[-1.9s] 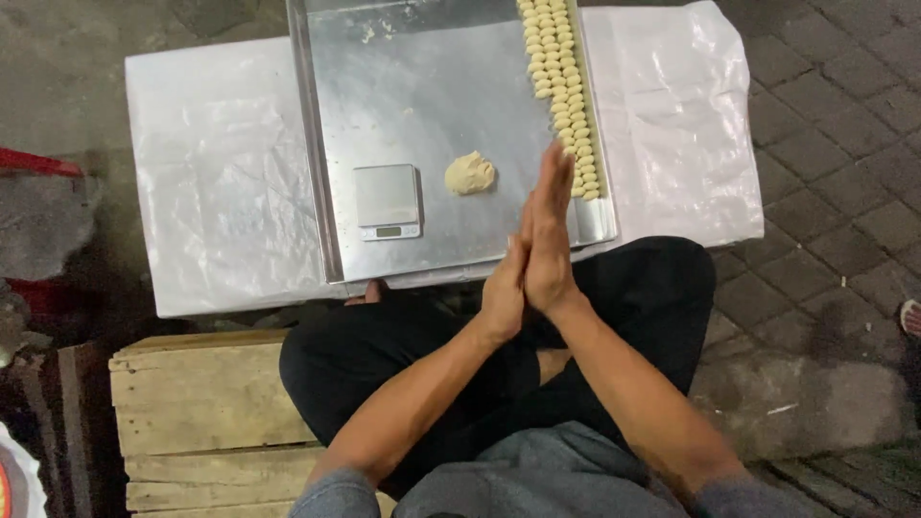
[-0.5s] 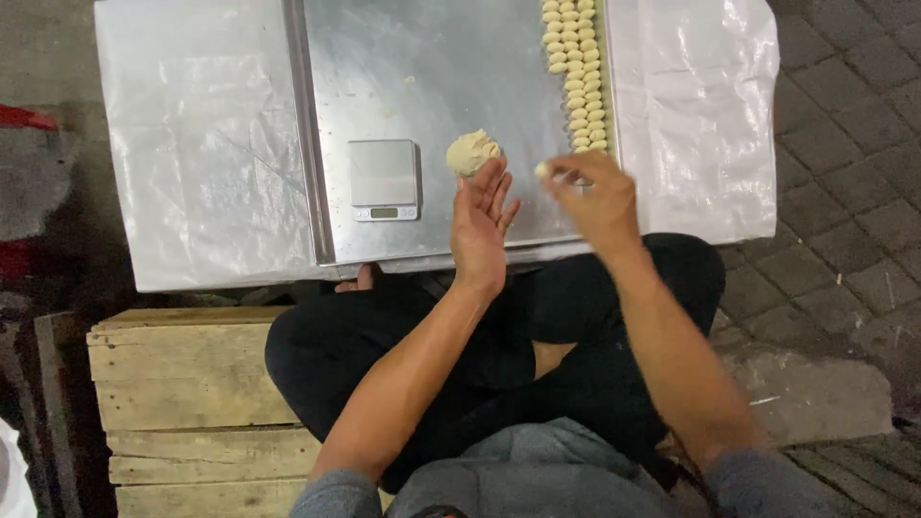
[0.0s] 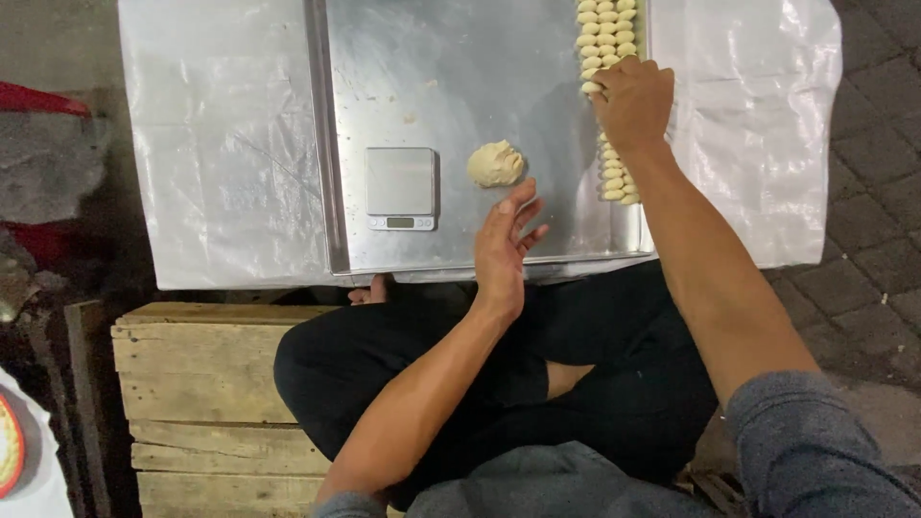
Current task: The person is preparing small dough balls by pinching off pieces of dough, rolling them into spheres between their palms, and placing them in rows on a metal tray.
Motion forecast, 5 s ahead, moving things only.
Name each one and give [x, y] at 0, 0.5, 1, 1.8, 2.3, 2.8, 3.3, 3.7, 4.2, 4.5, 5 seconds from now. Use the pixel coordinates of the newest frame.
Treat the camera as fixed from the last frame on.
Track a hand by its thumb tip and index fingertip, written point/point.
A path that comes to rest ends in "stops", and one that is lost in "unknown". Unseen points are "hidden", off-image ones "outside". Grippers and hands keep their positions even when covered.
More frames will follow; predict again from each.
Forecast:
small oval dough piece: hidden hidden hidden hidden [524, 193] [580, 210] [548, 200] [411, 172] [491, 164] [527, 157] [530, 161]
left hand: [510, 204]/[531, 187] [519, 204]/[536, 191] [466, 196]/[482, 188] [504, 192]/[518, 162] [504, 193]/[515, 168] [501, 207]/[501, 154] [551, 205]/[544, 182] [407, 169]/[405, 163] [487, 162]/[482, 156] [532, 154]/[526, 150] [528, 149]/[526, 158]
right hand: [592, 94]/[595, 80] [594, 91]/[596, 79] [537, 197]/[546, 168] [516, 176]/[525, 165] [522, 203]/[528, 192] [583, 218]/[587, 201] [560, 198]/[566, 178] [547, 163]/[546, 160] [513, 183]/[516, 159] [525, 168]/[526, 155] [533, 165]/[537, 151]

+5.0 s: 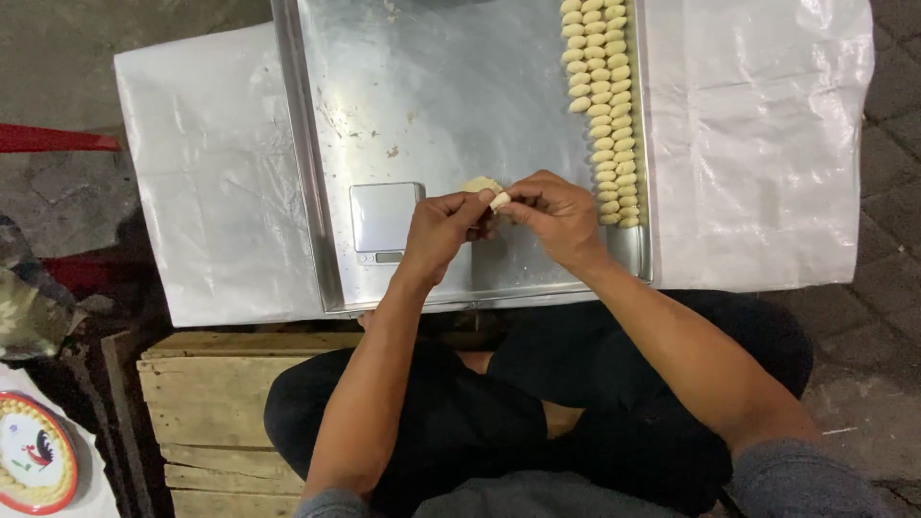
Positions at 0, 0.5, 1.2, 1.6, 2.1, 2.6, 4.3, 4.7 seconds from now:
small oval dough piece: [499, 201] [512, 218] [498, 208] [502, 208] hidden hidden hidden hidden
left hand: [494, 191]/[497, 197] [509, 222]/[510, 192] [490, 206]/[491, 206] [498, 187]/[512, 195] [492, 297]/[491, 201] [511, 224]/[542, 186] [501, 275]/[503, 201] [501, 227]/[518, 212]
right hand: [503, 206]/[506, 191] [516, 215]/[518, 218] [504, 211]/[502, 189] [503, 210]/[507, 196] [536, 251]/[526, 151] [521, 237]/[547, 186] [497, 273]/[507, 170] [508, 253]/[517, 161]

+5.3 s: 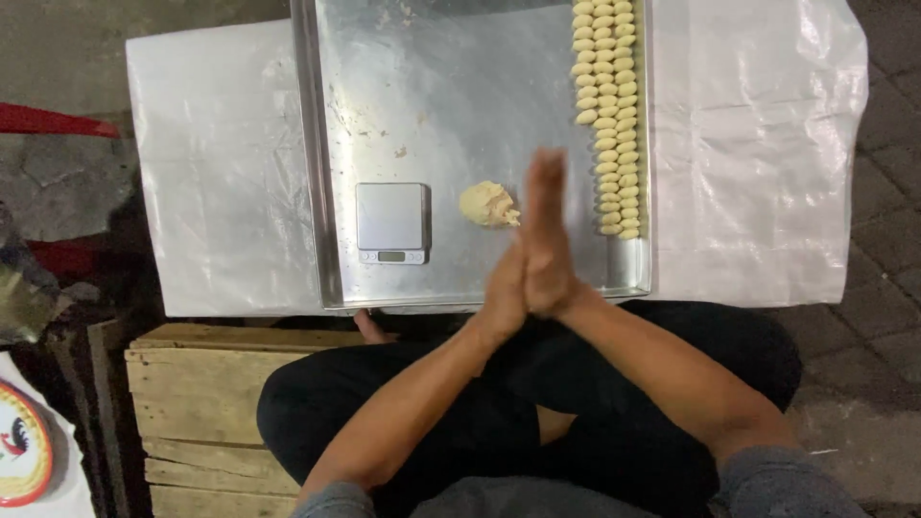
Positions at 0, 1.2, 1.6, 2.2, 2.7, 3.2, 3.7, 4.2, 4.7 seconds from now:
small oval dough piece: hidden [530, 256] [484, 227] [591, 120] [587, 127] stops
left hand: [525, 262]/[524, 189] [506, 210]/[552, 194] [453, 186]/[502, 165] [475, 179]/[483, 161] [481, 179]/[491, 167] [484, 182]/[494, 171] [487, 184]/[490, 173] [483, 228]/[493, 179] [495, 220]/[487, 168]
right hand: [552, 240]/[565, 149] [565, 203]/[567, 131] [484, 228]/[487, 208] [595, 127]/[595, 114] [589, 130]/[591, 116] [585, 129]/[589, 124] [578, 129]/[593, 122] [505, 231]/[514, 210] [510, 205]/[512, 191]

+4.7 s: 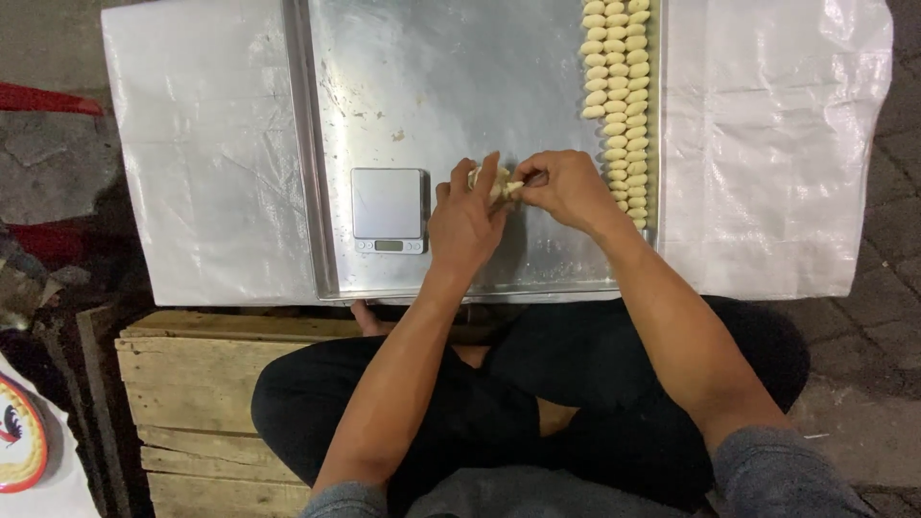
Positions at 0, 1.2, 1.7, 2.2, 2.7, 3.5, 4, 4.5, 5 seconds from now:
small oval dough piece: [514, 187] [514, 171] [407, 193] [468, 229] [525, 275] [531, 270] [534, 269] stops
left hand: [499, 209]/[492, 154] [512, 178]/[500, 151] [401, 191]/[398, 186] [457, 236]/[459, 223] [517, 282]/[519, 265] [531, 276]/[522, 263] [527, 268]/[527, 262] [535, 270]/[531, 250] [541, 272]/[536, 254]
right hand: [516, 194]/[518, 179] [512, 179]/[518, 155] [533, 140]/[536, 134] [536, 274]/[537, 258] [531, 282]/[528, 269] [530, 276]/[533, 264] [540, 273]/[539, 254] [541, 259]/[541, 254] [539, 256]/[542, 260]

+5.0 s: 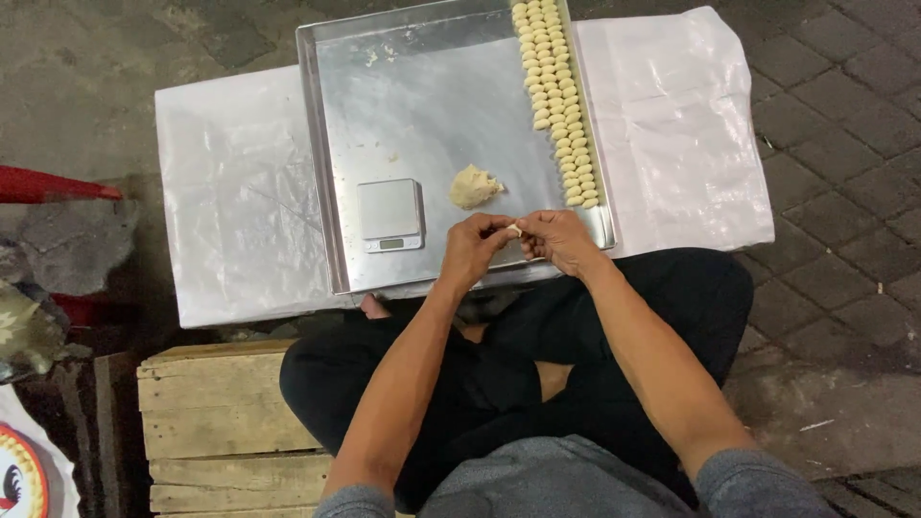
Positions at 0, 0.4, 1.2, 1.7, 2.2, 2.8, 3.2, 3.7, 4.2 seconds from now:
left hand: [517, 230]/[512, 219] [510, 226]/[504, 223] [515, 227]/[506, 219] [526, 241]/[522, 221] [510, 226]/[504, 231] [507, 208]/[511, 208] [517, 251]/[530, 245] [482, 228]/[527, 211] [439, 224]/[483, 193]
right hand: [515, 223]/[518, 229] [517, 228]/[516, 220] [514, 223]/[516, 218] [525, 232]/[529, 239] [516, 230]/[515, 221] [504, 230]/[510, 224] [519, 219]/[530, 170] [489, 260]/[506, 179] [437, 324]/[444, 223]

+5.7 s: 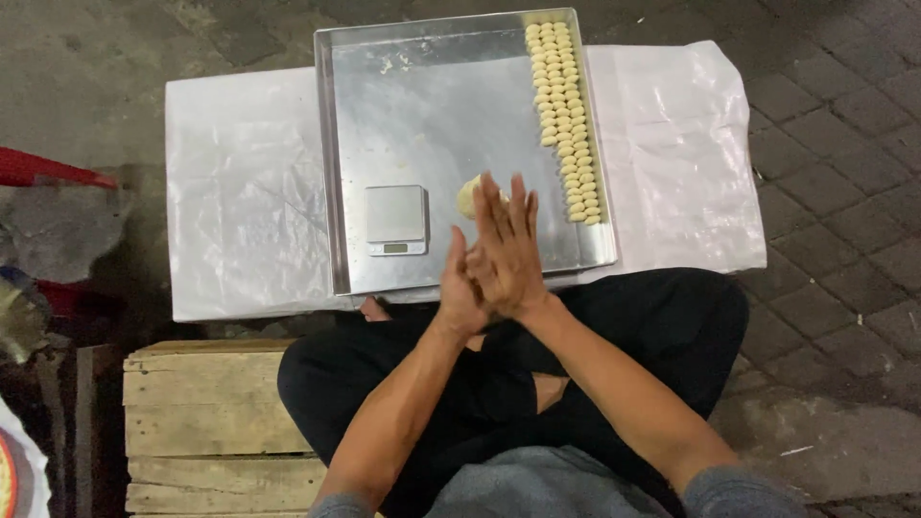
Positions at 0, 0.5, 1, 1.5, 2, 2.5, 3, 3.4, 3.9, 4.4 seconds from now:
small oval dough piece: hidden hidden hidden hidden hidden hidden hidden [479, 273] [469, 258] [564, 160]
left hand: [460, 232]/[508, 216] [460, 226]/[507, 214] [450, 225]/[502, 197] [477, 252]/[519, 217] [480, 242]/[516, 237] [457, 218]/[500, 201] [466, 226]/[504, 231] [445, 221]/[493, 207] [422, 216]/[477, 186] [481, 185]/[479, 169]
right hand: [459, 268]/[472, 194] [455, 288]/[466, 216] [438, 330]/[441, 249] [483, 247]/[498, 182] [478, 259]/[498, 187] [470, 276]/[480, 208] [491, 248]/[494, 196] [505, 220]/[508, 175] [463, 266]/[461, 246] [562, 167]/[568, 153]

